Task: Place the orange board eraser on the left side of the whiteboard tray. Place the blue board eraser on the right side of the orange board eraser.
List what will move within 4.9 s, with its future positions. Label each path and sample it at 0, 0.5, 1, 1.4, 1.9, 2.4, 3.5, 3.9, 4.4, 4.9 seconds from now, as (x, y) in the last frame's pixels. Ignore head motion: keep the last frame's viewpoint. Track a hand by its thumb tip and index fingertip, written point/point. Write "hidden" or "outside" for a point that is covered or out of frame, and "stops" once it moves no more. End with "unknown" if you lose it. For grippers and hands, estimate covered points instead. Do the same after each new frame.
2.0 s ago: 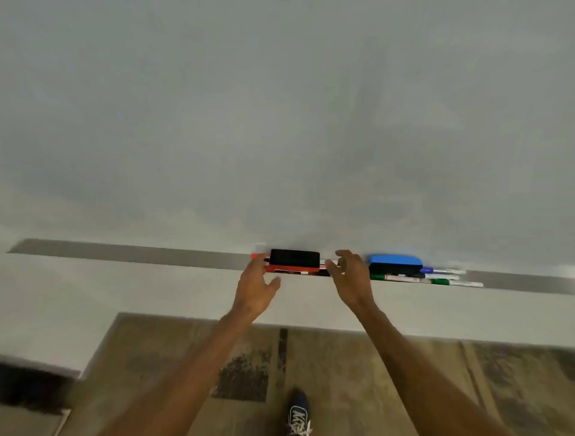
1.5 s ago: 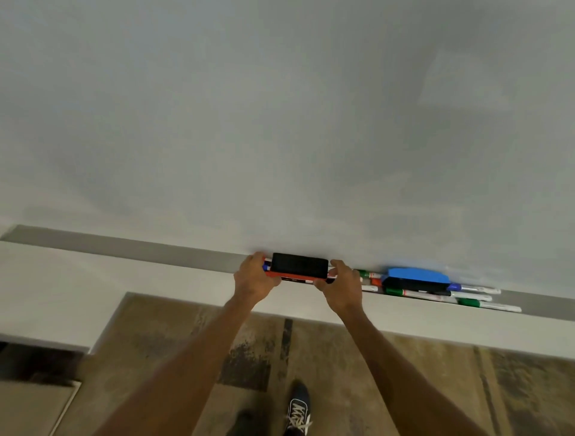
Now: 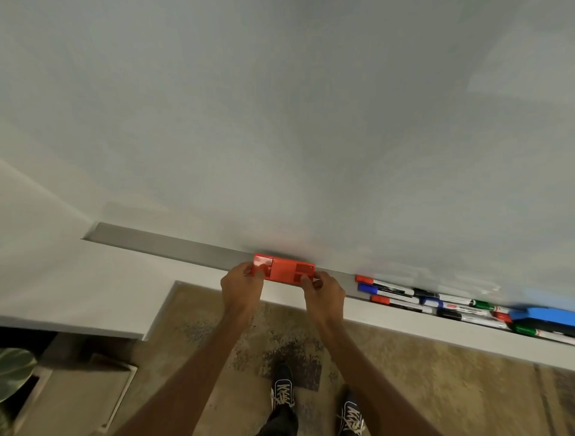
orange board eraser: (284, 270) (260, 263) stops
blue board eraser: (550, 320) (550, 320) (550, 320) (550, 320) (550, 320) (550, 320) (495, 316) (403, 295) (322, 276) (315, 276)
left hand: (260, 266)/(263, 269) (237, 270)/(241, 270) (242, 272)/(241, 263) (307, 288)/(298, 260) (457, 323)/(438, 295) (553, 332)/(530, 321) (490, 319)/(498, 299) (386, 310)/(388, 301) (299, 295)/(304, 288) (293, 290)/(294, 285)
right hand: (305, 274)/(307, 274) (274, 278)/(274, 279) (280, 279)/(288, 271) (329, 287)/(342, 265) (474, 315)/(487, 298) outside (529, 348)/(536, 318) (429, 321)/(436, 292) (339, 295)/(348, 269) (331, 295)/(340, 269)

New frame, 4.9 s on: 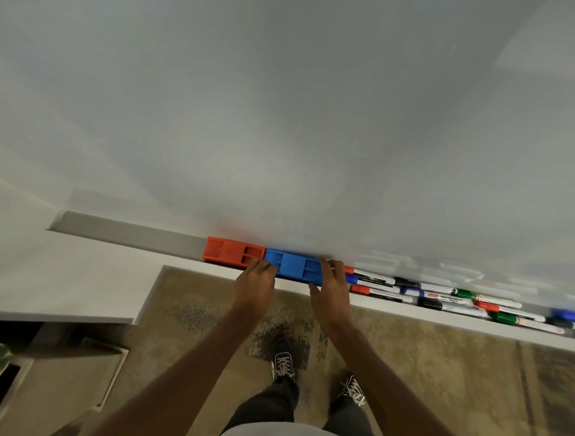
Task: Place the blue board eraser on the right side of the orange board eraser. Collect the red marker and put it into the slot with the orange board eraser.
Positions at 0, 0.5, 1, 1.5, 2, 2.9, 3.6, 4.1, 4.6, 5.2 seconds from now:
red-capped marker: (384, 296) (384, 296) (384, 296) (368, 300) (357, 299) (355, 301) (354, 303) (360, 306) (400, 316) (439, 324)
red-capped marker: (369, 275) (369, 275) (369, 275) (369, 275) (369, 275) (368, 277) (359, 296) (365, 300) (405, 309) (447, 319)
blue-capped marker: (372, 285) (372, 285) (372, 285) (372, 285) (372, 285) (372, 285) (368, 285) (373, 279) (438, 290) (444, 293)
left hand: (269, 282)/(271, 276) (303, 295)/(303, 279) (358, 306)/(360, 305) (368, 295)/(369, 295) (357, 291)/(356, 291) (352, 291)/(355, 291) (354, 292)/(350, 289) (361, 295)/(351, 287) (402, 305)/(389, 286) (446, 314)/(429, 291)
right hand: (309, 286)/(319, 258) (361, 302)/(366, 285) (404, 311)/(398, 295) (381, 310)/(379, 297) (399, 309)/(391, 288) (395, 306)/(387, 287) (396, 305)/(388, 289) (406, 306)/(398, 289) (476, 320)/(465, 298) (545, 323)/(538, 310)

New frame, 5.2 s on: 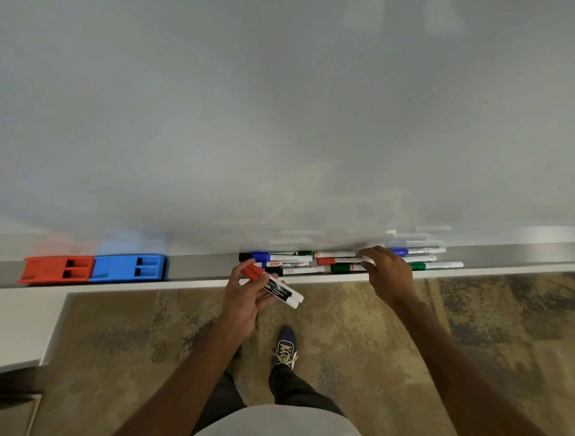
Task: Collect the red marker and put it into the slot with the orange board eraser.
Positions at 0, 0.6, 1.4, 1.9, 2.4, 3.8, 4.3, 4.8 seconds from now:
red-capped marker: (270, 289) (276, 294) (258, 290) (230, 290) (206, 283) (192, 273) stops
red-capped marker: (276, 283) (282, 287) (260, 284) (230, 283) (206, 277) (192, 266) stops
red-capped marker: (347, 261) (347, 260) (263, 271) (236, 274) (211, 270) (191, 259) stops
left hand: (269, 279)/(258, 261) (274, 283)/(264, 265) (254, 279)/(240, 260) (223, 279)/(206, 260) (188, 267)/(181, 257) (205, 297)/(176, 263) (209, 301)/(184, 262) (232, 281)/(229, 262)
right hand: (367, 264)/(362, 254) (373, 269)/(364, 256) (286, 281)/(281, 277) (250, 287)/(249, 279) (225, 279)/(227, 271) (199, 246)/(211, 248) (224, 263)/(224, 253) (305, 276)/(298, 259)

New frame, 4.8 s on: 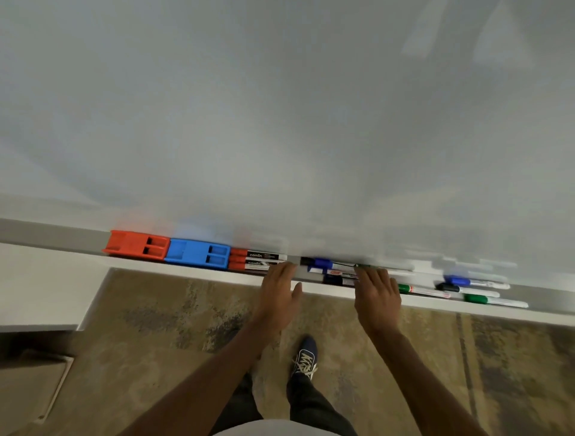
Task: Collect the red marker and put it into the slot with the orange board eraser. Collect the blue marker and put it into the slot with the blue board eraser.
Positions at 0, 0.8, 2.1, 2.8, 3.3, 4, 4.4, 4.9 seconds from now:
blue-capped marker: (341, 267) (324, 284) (323, 287) (373, 301) (414, 321) (419, 331) (420, 330) (410, 320)
blue-capped marker: (334, 272) (334, 272) (339, 273) (371, 290) (407, 309) (411, 318) (411, 317) (404, 309)
blue-capped marker: (478, 283) (478, 283) (478, 283) (478, 283) (478, 283) (481, 286) (486, 286) (413, 301)
left hand: (299, 282)/(297, 264) (315, 276)/(313, 274) (314, 282)/(317, 275) (363, 286)/(356, 274) (402, 306)/(392, 290) (408, 315)/(396, 298) (409, 314)/(398, 297) (400, 305)/(389, 288)
right hand: (366, 289)/(362, 271) (363, 287)/(360, 279) (369, 286)/(368, 283) (410, 308)/(405, 299) (528, 306)/(510, 293) (512, 301)/(501, 294) (534, 302)/(527, 292) (440, 317)/(435, 313)

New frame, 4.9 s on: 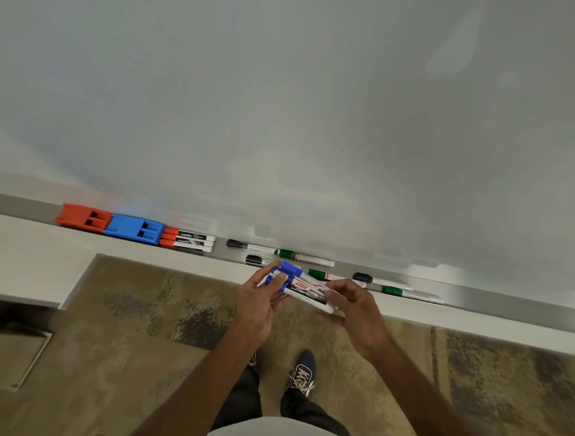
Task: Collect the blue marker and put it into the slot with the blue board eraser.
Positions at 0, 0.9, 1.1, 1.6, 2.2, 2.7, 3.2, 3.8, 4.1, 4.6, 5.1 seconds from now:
blue-capped marker: (301, 297) (214, 288) (210, 288) (218, 287) (207, 287) (212, 285) (229, 287) (234, 278) (228, 274) (246, 258) (236, 256)
blue-capped marker: (304, 289) (221, 282) (217, 282) (226, 280) (215, 280) (220, 279) (237, 282) (241, 273) (234, 268) (248, 252) (239, 250)
blue-capped marker: (308, 280) (227, 276) (224, 276) (233, 275) (222, 275) (227, 274) (245, 277) (247, 267) (239, 261) (249, 245) (240, 244)
black-capped marker: (271, 263) (272, 264) (272, 261) (306, 267) (312, 268) stops
black-capped marker: (252, 246) (252, 246) (252, 246) (252, 246) (250, 247) (277, 253) (364, 272) stops
left hand: (285, 278)/(282, 264) (199, 265)/(200, 255) (197, 264)/(197, 254) (208, 263)/(208, 253) (195, 263)/(196, 253) (201, 261)/(202, 253) (221, 263)/(220, 255) (222, 255)/(218, 245) (220, 250)/(212, 241) (222, 260)/(216, 236) (237, 282)/(231, 243)
right hand: (324, 293)/(323, 291) (285, 278)/(272, 264) (283, 278)/(271, 265) (320, 283)/(307, 266) (263, 272)/(256, 256) (287, 270)/(280, 253) (386, 294)/(376, 276) (301, 277)/(300, 273) (252, 271)/(254, 268) (262, 255)/(264, 248) (251, 242)/(258, 246)

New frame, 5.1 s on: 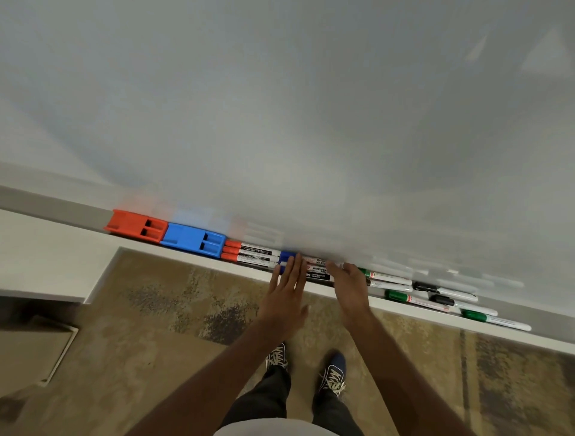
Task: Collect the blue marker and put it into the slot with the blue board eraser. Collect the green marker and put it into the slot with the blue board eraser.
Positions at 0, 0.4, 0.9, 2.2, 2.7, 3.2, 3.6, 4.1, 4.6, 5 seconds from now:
green-capped marker: (420, 301) (420, 301) (420, 301) (418, 290) (471, 309) (544, 337) (560, 356) (534, 335) (538, 333) (529, 353)
green-capped marker: (496, 321) (496, 321) (496, 321) (496, 321) (496, 321) (496, 321) (496, 321) (496, 321) (493, 323) (472, 329)
black-capped marker: (385, 285) (385, 285) (385, 285) (385, 285) (385, 285) (421, 288) (447, 293) (452, 296) (469, 300) (469, 300)
black-capped marker: (446, 291) (446, 291) (446, 291) (446, 291) (446, 291) (446, 291) (446, 291) (508, 310) (518, 314) (524, 321)
left hand: (310, 303)/(304, 261) (313, 299)/(307, 260) (346, 301)/(351, 290) (353, 305)/(358, 290) (356, 307)/(364, 293) (422, 304)/(440, 292) (467, 323)/(483, 317) (464, 322)/(479, 321) (480, 310)/(476, 310) (489, 333)/(485, 326)
right hand: (328, 261)/(331, 264) (344, 274)/(345, 267) (428, 318)/(421, 301) (429, 317)/(413, 288) (476, 332)/(461, 304) (542, 352)/(537, 336) (553, 375)/(550, 355) (530, 345)/(525, 324) (535, 339)/(527, 327) (511, 354)/(504, 344)

